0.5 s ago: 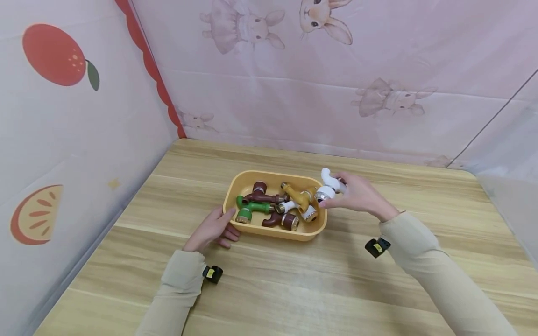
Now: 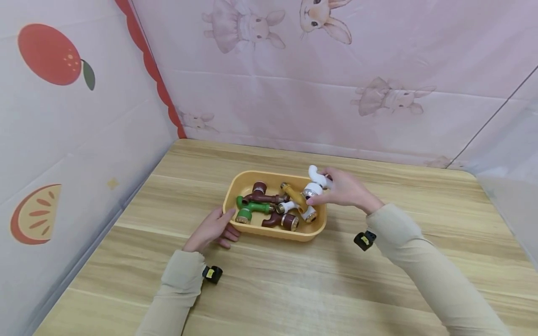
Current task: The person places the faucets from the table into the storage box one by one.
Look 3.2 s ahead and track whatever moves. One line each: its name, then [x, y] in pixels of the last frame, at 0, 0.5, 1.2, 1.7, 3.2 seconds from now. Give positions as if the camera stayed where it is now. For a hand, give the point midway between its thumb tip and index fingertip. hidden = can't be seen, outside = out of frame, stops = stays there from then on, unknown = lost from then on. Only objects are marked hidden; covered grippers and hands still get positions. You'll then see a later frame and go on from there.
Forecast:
white faucet: [319, 181] [306, 178] [285, 179] [267, 193] [268, 197]
left hand: [232, 212] [233, 210] [232, 211] [231, 213] [222, 202]
right hand: [309, 189] [297, 184] [281, 186] [264, 198] [284, 187]

